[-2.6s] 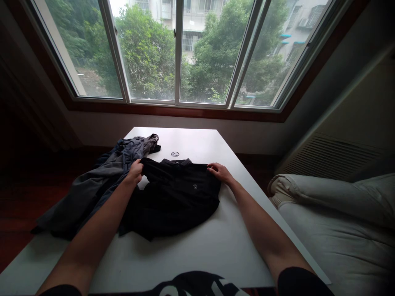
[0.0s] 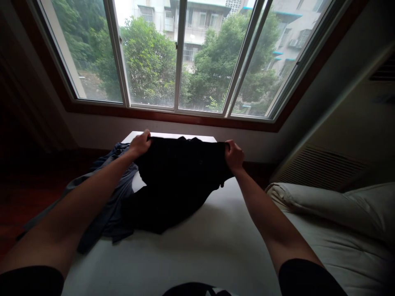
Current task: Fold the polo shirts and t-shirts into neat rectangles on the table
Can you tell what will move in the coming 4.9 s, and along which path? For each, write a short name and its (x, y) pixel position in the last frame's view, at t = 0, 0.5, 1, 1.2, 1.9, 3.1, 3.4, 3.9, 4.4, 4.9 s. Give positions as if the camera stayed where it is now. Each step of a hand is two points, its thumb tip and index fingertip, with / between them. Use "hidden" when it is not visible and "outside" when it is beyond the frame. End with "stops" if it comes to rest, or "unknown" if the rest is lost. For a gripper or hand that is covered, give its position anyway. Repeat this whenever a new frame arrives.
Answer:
black polo shirt: (178, 181) (185, 189) (196, 201) (187, 209) (182, 213) (184, 209) (185, 206) (187, 208) (189, 213) (188, 212)

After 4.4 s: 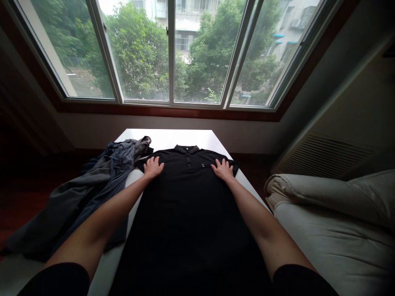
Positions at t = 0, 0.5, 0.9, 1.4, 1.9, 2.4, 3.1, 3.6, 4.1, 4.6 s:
left hand: (164, 163)/(159, 157) (160, 161)/(155, 156) (160, 160)/(158, 157) (240, 292)/(255, 270) outside/(264, 283) (199, 217)/(208, 203) (194, 209)/(198, 193) (212, 289)/(226, 258) (197, 211)/(203, 195) (165, 165)/(160, 160)
right hand: (213, 164)/(218, 160) (217, 163)/(222, 160) (235, 163)/(239, 161) (231, 167)/(235, 164) (217, 156)/(219, 156) (206, 163)/(209, 159) (206, 164)/(208, 159) (206, 169)/(208, 162) (207, 169)/(209, 162) (202, 165)/(206, 159)

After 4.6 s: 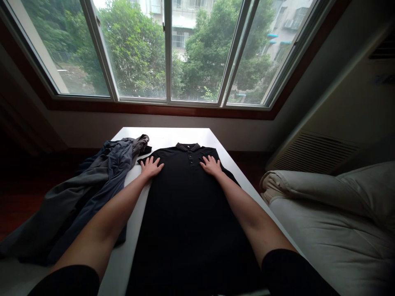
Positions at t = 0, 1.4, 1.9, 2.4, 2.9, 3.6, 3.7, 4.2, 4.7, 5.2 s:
black polo shirt: (187, 207) (187, 207) (189, 207) (189, 207) (189, 209) (186, 207) (186, 208) (181, 206) (181, 201) (182, 196)
left hand: (163, 163)/(158, 159) (146, 158)/(143, 155) (174, 153)/(173, 155) (174, 164)/(170, 158) (173, 162)/(167, 156) (166, 159)/(160, 154) (164, 159)/(159, 155) (160, 158)/(154, 153) (167, 156)/(164, 150) (167, 151)/(162, 146)

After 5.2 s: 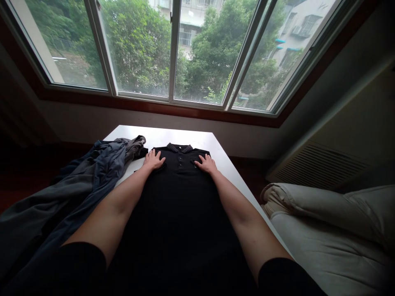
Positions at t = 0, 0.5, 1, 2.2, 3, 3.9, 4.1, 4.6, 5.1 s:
black polo shirt: (179, 211) (179, 214) (178, 214) (178, 217) (179, 218) stops
left hand: (165, 158)/(160, 151) (164, 161)/(157, 155) (167, 166)/(161, 158) (159, 177)/(160, 167) (145, 174)/(148, 171) (138, 174)/(141, 170) (136, 173)/(139, 169) (152, 176)/(154, 168) (167, 199)/(171, 184)

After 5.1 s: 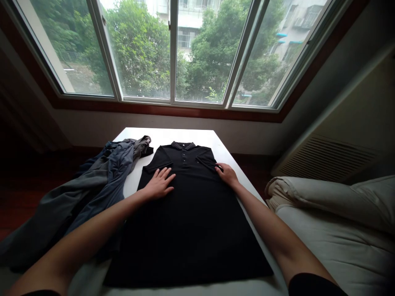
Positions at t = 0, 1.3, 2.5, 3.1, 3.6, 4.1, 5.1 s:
black polo shirt: (184, 207) (192, 213) (158, 220) (163, 214) (174, 202) (176, 199) (179, 204)
left hand: (172, 188)/(175, 176) outside outside outside/(200, 277) (208, 274)/(218, 267) (206, 285)/(217, 259) (174, 214)/(180, 209)
right hand: (216, 168)/(215, 165) (230, 172)/(230, 166) unknown

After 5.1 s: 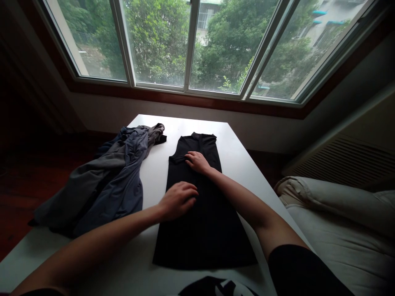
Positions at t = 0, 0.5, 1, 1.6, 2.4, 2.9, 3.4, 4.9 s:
black polo shirt: (199, 194) (199, 194) (207, 179) (213, 191) (228, 196) (235, 195) (232, 194) (228, 190)
left hand: (194, 200)/(198, 196) (175, 148)/(174, 145) (187, 145)/(187, 143) (167, 152)/(166, 153) (169, 168)/(168, 168) (177, 154)/(177, 154) (184, 151)/(185, 151) (185, 154)/(186, 148)
right hand: (186, 161)/(185, 156) (163, 242)/(159, 230) (177, 258)/(188, 249) (248, 280)/(250, 280) (311, 287)/(292, 273) (324, 267)/(308, 258) unknown

